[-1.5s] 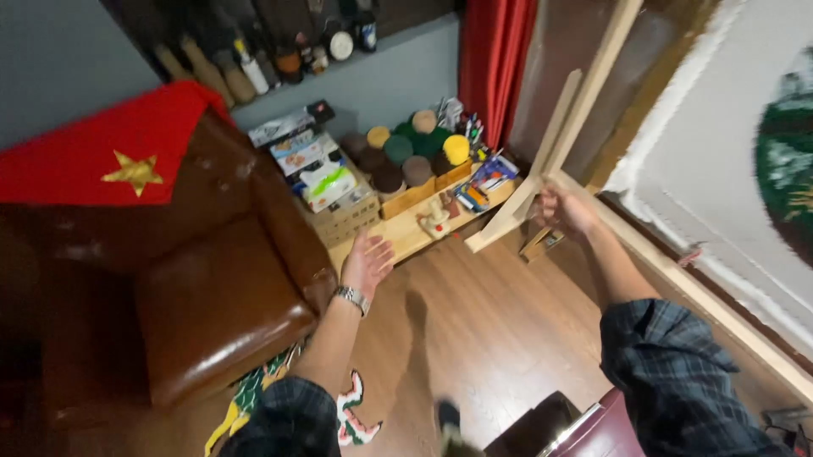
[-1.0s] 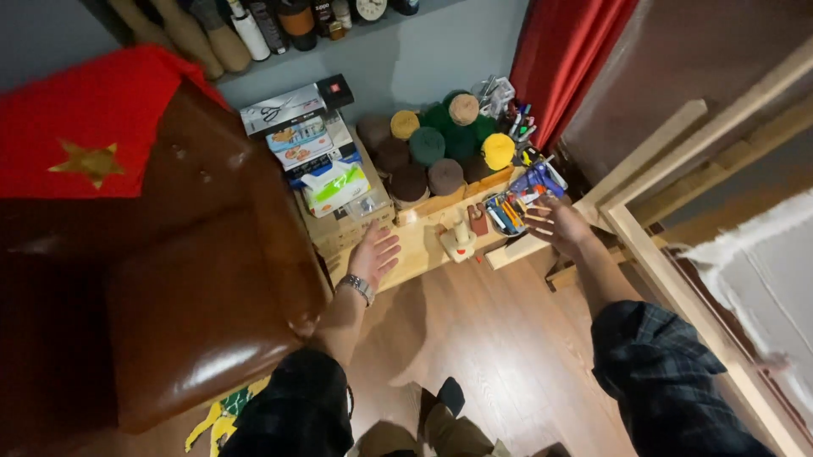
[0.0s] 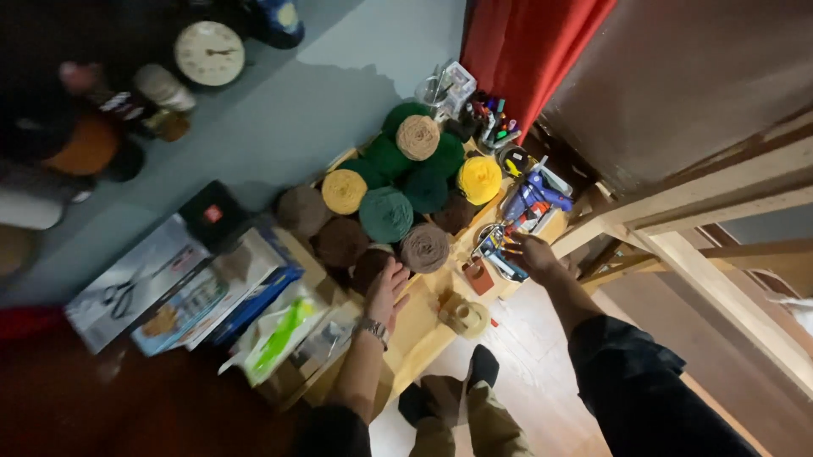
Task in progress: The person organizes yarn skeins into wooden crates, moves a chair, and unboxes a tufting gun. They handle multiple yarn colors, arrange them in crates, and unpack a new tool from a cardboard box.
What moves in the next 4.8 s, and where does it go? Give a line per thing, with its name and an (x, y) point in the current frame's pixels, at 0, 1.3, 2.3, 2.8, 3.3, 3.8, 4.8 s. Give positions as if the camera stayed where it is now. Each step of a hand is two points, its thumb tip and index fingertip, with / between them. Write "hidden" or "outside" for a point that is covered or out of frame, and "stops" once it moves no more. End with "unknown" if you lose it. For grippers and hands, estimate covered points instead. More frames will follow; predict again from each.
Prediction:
wooden crate of green, yellow and beige yarn: (438, 171) (428, 147) (453, 148) (464, 149) (471, 152) (462, 148) (378, 244)
dark teal yarn skein: (426, 190) (426, 190) (411, 217) (379, 223) (372, 224) (363, 199) hidden
left hand: (390, 255)/(398, 264) (384, 229)/(396, 227) (418, 192)/(392, 218) (385, 213)/(364, 215) (364, 220)/(345, 221) (445, 194)/(417, 198) (410, 295)/(408, 291)
right hand: (511, 231)/(515, 235) (457, 190)/(456, 195) (490, 193)/(493, 204) (502, 199)/(501, 206) (512, 197)/(512, 208) (513, 196)/(507, 211) (462, 255)/(460, 255)

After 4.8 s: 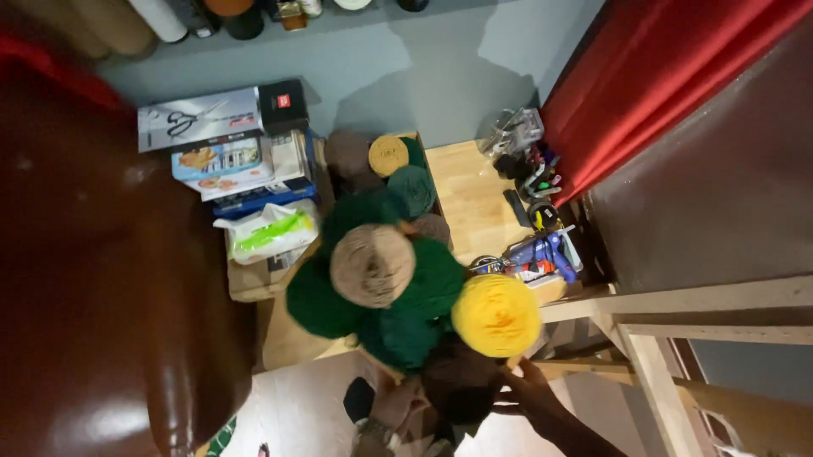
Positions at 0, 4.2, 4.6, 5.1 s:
wooden crate of green, yellow and beige yarn: (406, 305) hidden outside outside
right hand: (499, 367)/(497, 362) outside outside unknown

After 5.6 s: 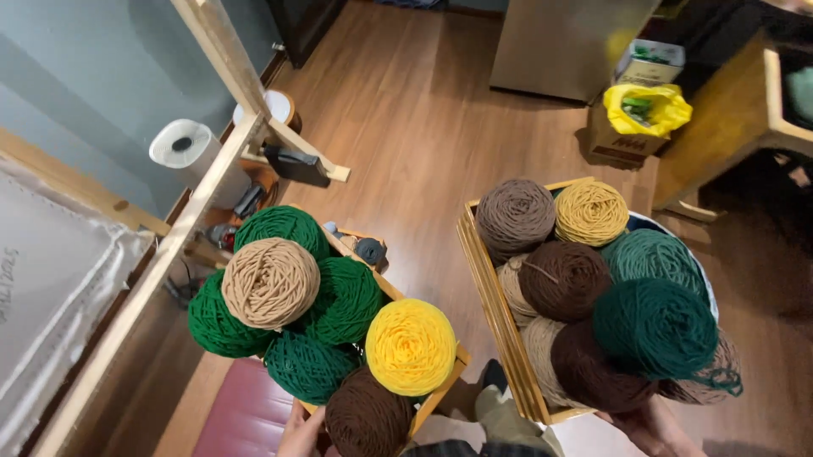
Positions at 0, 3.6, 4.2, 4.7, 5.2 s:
wooden crate of green, yellow and beige yarn: (324, 333) (436, 285) (457, 275) (458, 248) (451, 241)
wooden crate of brown, teal and mustard yarn: (578, 302) (379, 184) stops
dark teal yarn skein: (653, 329) (388, 170) stops
wooden crate of small multicolored yarn balls: (358, 249) (358, 249) (358, 249) (358, 249) (334, 244)
left hand: (325, 408)/(315, 386) (451, 314)/(425, 311) (440, 306)/(428, 288) (403, 258)/(403, 253) (382, 266)/(366, 269)
right hand: (626, 396)/(607, 390) (427, 207)/(429, 215) (463, 226)/(457, 230) (495, 213)/(494, 216) (485, 207)/(485, 210)

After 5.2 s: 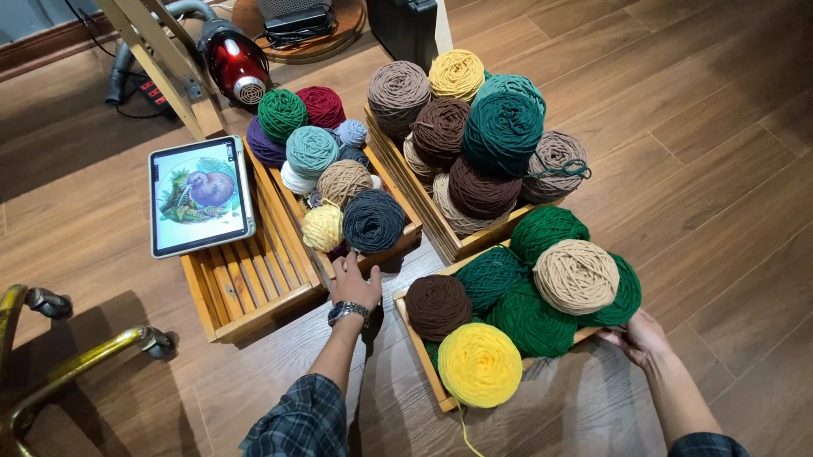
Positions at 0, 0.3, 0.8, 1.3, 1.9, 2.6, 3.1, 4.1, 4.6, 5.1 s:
wooden crate of green, yellow and beige yarn: (514, 315) (496, 289) (489, 290) (484, 292) (490, 292) (411, 221) stops
wooden crate of small multicolored yarn balls: (328, 182) (337, 186) (356, 190) (355, 188) (358, 186) (355, 148) stops
maroon leather swivel chair: (32, 387) (32, 387) (32, 387) (32, 387) (32, 387) (32, 387) (32, 387) outside outside outside
left hand: (374, 270)/(350, 254) (368, 267)/(360, 260) (374, 277)/(373, 269) (371, 274)/(370, 268) (373, 278)/(373, 263) (326, 320)/(329, 307) unknown
right hand: (615, 302)/(608, 304) (596, 279)/(590, 283) (583, 273)/(580, 276) (579, 275)/(575, 280) (582, 271)/(580, 282) (647, 196)/(657, 197) (245, 75)/(257, 95) unknown

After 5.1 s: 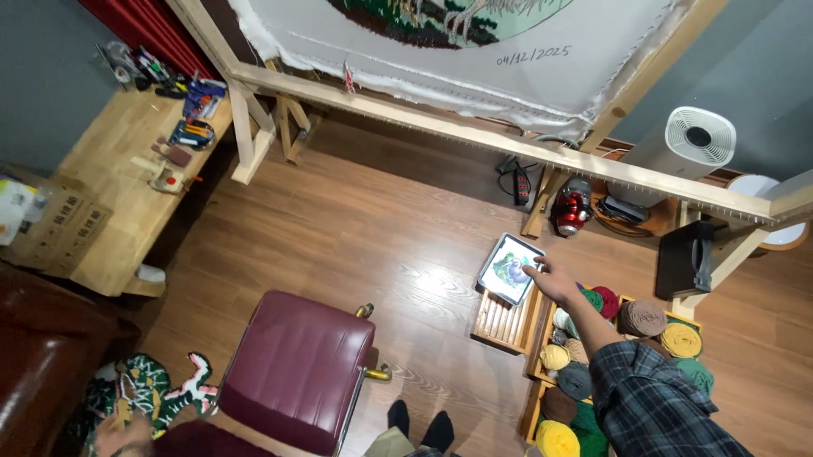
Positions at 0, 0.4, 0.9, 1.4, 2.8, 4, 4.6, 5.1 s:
maroon leather swivel chair: (295, 374) (310, 345) (310, 345) hidden hidden hidden hidden hidden
black power adapter with cord: (622, 209) (622, 209) (622, 209) (622, 209) (622, 209) hidden hidden (653, 242)
left hand: (153, 383)/(124, 396) (348, 274)/(347, 264) (375, 203)/(375, 200) (450, 190)/(451, 192) (519, 196)/(517, 188) (523, 228)/(525, 216) (524, 222)/(528, 215) (527, 226)/(527, 223)
right hand: (521, 266)/(533, 261) (509, 245)/(518, 248) (524, 237)/(531, 243) (559, 257)/(561, 266) (539, 229)/(533, 235) (616, 204)/(620, 204) (637, 211)/(642, 210) (672, 238)/(674, 244)

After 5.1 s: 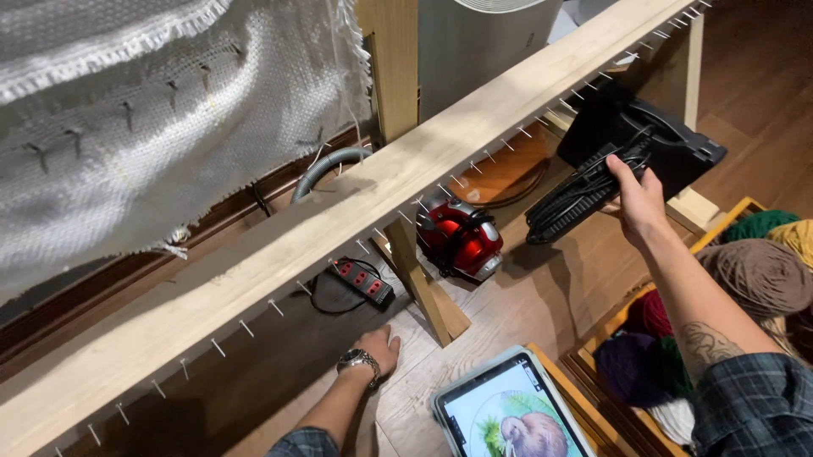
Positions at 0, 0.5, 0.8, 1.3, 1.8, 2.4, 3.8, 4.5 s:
black power adapter with cord: (584, 193) (472, 338) (414, 377) (358, 405) (317, 445) (288, 406) outside (200, 456)
left hand: (397, 340)/(388, 329) (506, 331)/(464, 284) (449, 358)/(429, 318) (359, 320)/(384, 333) (321, 348)/(347, 363) (293, 346)/(316, 353) (194, 440)/(161, 444) (216, 406)/(221, 425)
right hand: (610, 163)/(613, 169) (497, 250)/(486, 276) (452, 279)/(446, 289) (410, 330)/(411, 299) (373, 352)/(377, 319) (418, 337)/(417, 340) (375, 342)/(383, 365) (388, 267)/(400, 262)

